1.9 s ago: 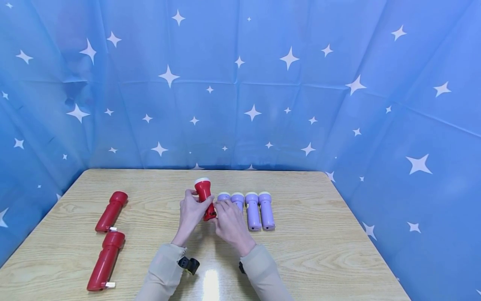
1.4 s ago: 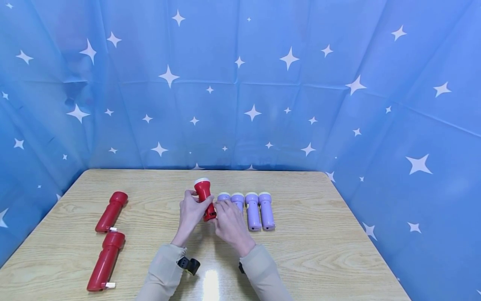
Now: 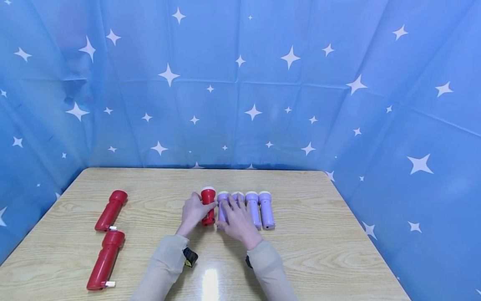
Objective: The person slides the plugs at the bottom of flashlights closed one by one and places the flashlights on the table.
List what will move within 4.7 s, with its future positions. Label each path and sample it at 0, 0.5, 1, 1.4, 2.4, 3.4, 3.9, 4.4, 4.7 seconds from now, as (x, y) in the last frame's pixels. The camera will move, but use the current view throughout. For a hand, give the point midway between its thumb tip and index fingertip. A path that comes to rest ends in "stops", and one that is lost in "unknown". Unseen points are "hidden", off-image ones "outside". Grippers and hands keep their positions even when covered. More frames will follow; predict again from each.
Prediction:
all-red flashlight: (105, 260) (105, 260) (105, 260) (105, 260) hidden hidden hidden hidden (147, 225)
left hand: (214, 204) (216, 207) (216, 207) (212, 206) (134, 222) unknown

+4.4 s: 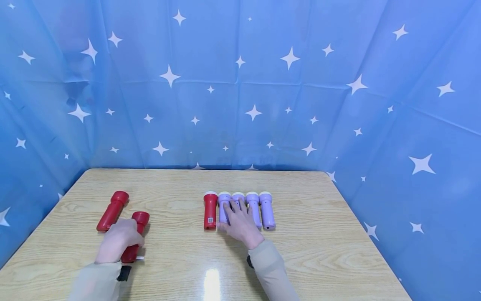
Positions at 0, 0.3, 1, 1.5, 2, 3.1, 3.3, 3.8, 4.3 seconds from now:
all-red flashlight: hidden (147, 225) (174, 210) (187, 205) (194, 203) (201, 200) stops

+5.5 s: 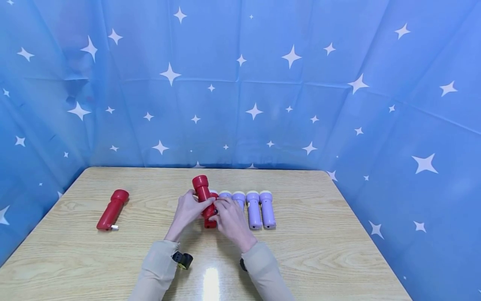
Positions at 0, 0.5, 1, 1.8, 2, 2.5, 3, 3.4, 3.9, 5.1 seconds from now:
all-red flashlight: (204, 196) (205, 196) (205, 197) (201, 199) (196, 202) (195, 208) stops
left hand: (213, 199) (212, 198) (212, 199) (208, 199) (203, 203) (201, 211) (202, 213) (199, 208) (164, 190) (119, 208)

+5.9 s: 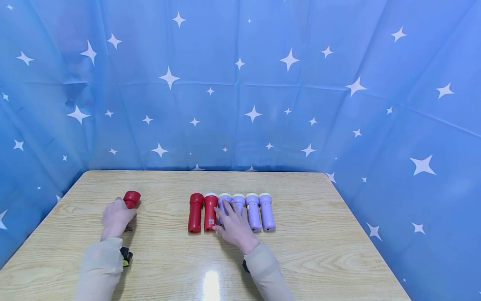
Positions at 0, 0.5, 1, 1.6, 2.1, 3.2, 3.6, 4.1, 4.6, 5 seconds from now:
all-red flashlight: (125, 212) (143, 210) (163, 207) (179, 204) (192, 200) (200, 199) stops
left hand: (134, 210) (151, 208) (169, 202) (184, 199) (195, 195) (203, 194) stops
right hand: (220, 218) (220, 217) (220, 215) (219, 214) (215, 212) (212, 211) (212, 210) stops

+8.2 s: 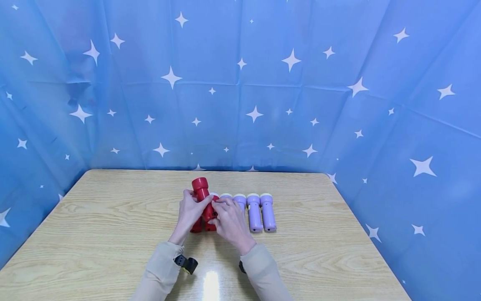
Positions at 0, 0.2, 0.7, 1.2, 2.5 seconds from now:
all-red flashlight: (204, 199) (203, 199) (198, 199) (182, 203) (181, 212)
left hand: (209, 196) (208, 196) (202, 194) (188, 199) (186, 206)

